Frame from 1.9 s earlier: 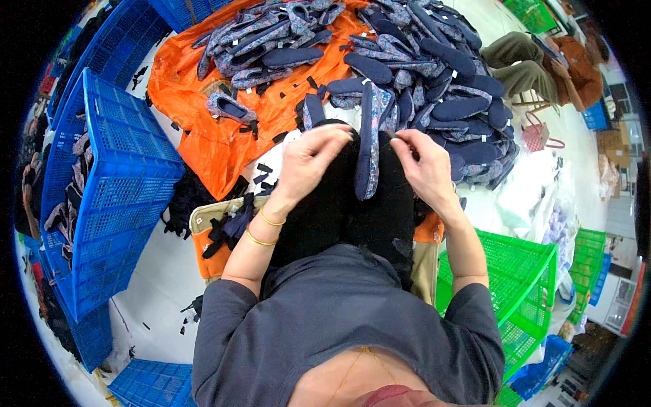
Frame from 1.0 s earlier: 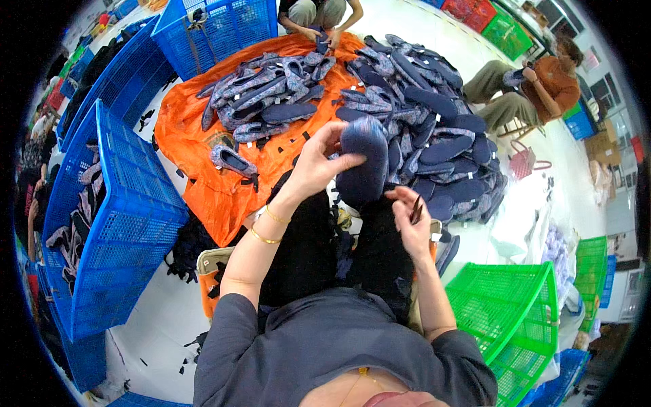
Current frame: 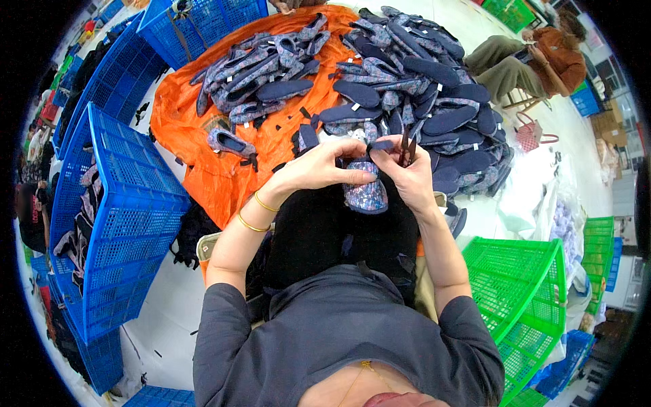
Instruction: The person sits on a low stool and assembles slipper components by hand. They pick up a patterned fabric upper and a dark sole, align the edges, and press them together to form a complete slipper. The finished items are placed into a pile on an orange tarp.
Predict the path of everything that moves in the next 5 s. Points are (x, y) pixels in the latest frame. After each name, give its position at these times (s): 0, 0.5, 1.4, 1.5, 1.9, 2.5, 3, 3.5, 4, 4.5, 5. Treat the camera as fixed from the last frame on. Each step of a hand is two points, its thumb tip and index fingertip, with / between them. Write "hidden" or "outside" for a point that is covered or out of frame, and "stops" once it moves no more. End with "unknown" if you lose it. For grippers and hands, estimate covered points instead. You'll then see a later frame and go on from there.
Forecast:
floral slipper with navy sole: (365, 187) (364, 188) (363, 182) (363, 183) (364, 180) (365, 184) (365, 184) (365, 184) (352, 192) (292, 41) hidden
floral slipper with navy sole: (307, 138) (307, 138) (307, 138) (307, 138) (307, 138) (307, 138) (307, 138) (319, 133) (305, 69) (253, 122) (356, 192)
small dark thread snips: (407, 149) (400, 151) (387, 155) (386, 154) (386, 151) hidden hidden hidden (380, 209) (337, 22) (406, 171)
left hand: (369, 181)/(368, 162) (363, 170)/(371, 162) (354, 142)/(366, 137) (353, 142)/(366, 136) (353, 139)/(364, 133) (297, 121)/(287, 107) (299, 146)/(293, 151) (327, 147)/(325, 146) (315, 100)/(312, 89) (270, 130)/(263, 111) (338, 171)/(350, 156)
right hand: (376, 153)/(376, 146) (415, 150)/(414, 135) (378, 165)/(383, 153) (380, 165)/(387, 154) (384, 158)/(391, 152) (473, 358)/(484, 363) (456, 232)/(451, 214) (466, 153)/(456, 123) (363, 228)/(366, 204) (325, 29)/(325, 30) (382, 198)/(377, 153)

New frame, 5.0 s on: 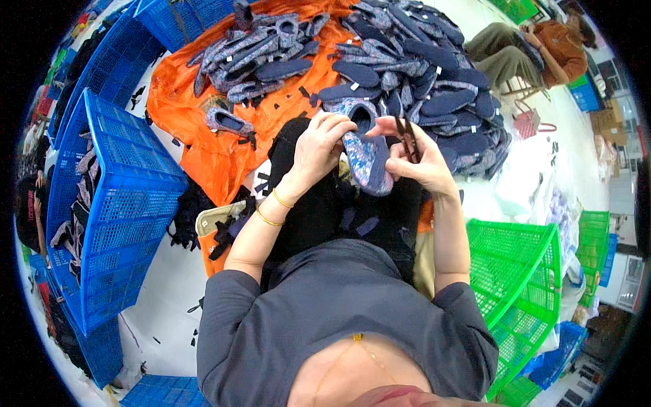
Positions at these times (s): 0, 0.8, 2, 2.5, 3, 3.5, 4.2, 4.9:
floral slipper with navy sole: (364, 148) (357, 174) (347, 166) (347, 177) (326, 197) (378, 144) (344, 175) (358, 170)
small dark thread snips: (408, 140) (397, 140) (374, 152) (365, 159) hidden hidden hidden (403, 150)
left hand: (339, 143)/(351, 127) (334, 175)/(352, 148) (339, 142)/(345, 132) (342, 143)/(349, 133) (369, 191)/(347, 179) (356, 176)/(358, 159) (336, 165)/(341, 148) (353, 176)/(346, 150)
right hand: (384, 166)/(378, 123) (383, 147)/(376, 142) (366, 164)/(371, 144) (357, 167)/(361, 154) (374, 183)/(374, 197) (414, 134)/(402, 128) (393, 159)/(396, 142) (374, 157)/(383, 144)

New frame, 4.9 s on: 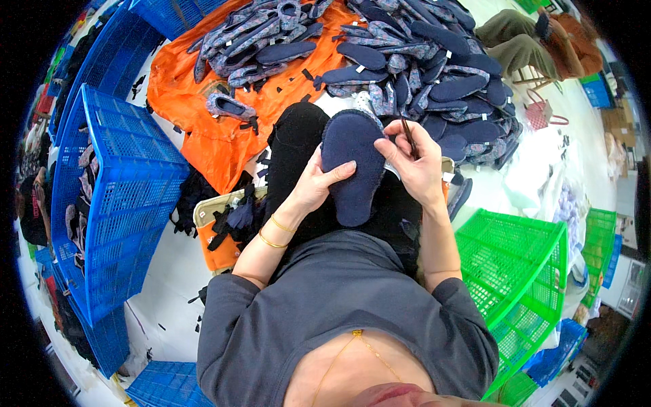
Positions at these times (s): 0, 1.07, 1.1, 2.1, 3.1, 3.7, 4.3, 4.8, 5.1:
floral slipper with navy sole: (353, 165) (344, 170) (343, 170) (379, 148) hidden hidden hidden hidden hidden
floral slipper with navy sole: hidden hidden hidden hidden (403, 91) (348, 65) (358, 130) (353, 158) (350, 162)
small dark thread snips: (409, 138) (385, 143) (386, 142) (437, 127) hidden hidden (405, 148) (387, 171) (393, 165)
left hand: (353, 165)/(348, 137) (337, 157)/(341, 139) (337, 157)/(341, 139) (386, 157)/(369, 124) (310, 71)/(315, 67) (347, 36)/(348, 30) (359, 157)/(358, 108) (341, 179)/(347, 136) (351, 162)/(356, 137)
right hand: (377, 146)/(387, 132) (383, 155)/(385, 143) (382, 154)/(384, 141) (412, 123)/(411, 121) (407, 99)/(413, 101) (402, 115)/(398, 109) (376, 153)/(384, 129) (370, 173)/(372, 155) (372, 177)/(368, 146)

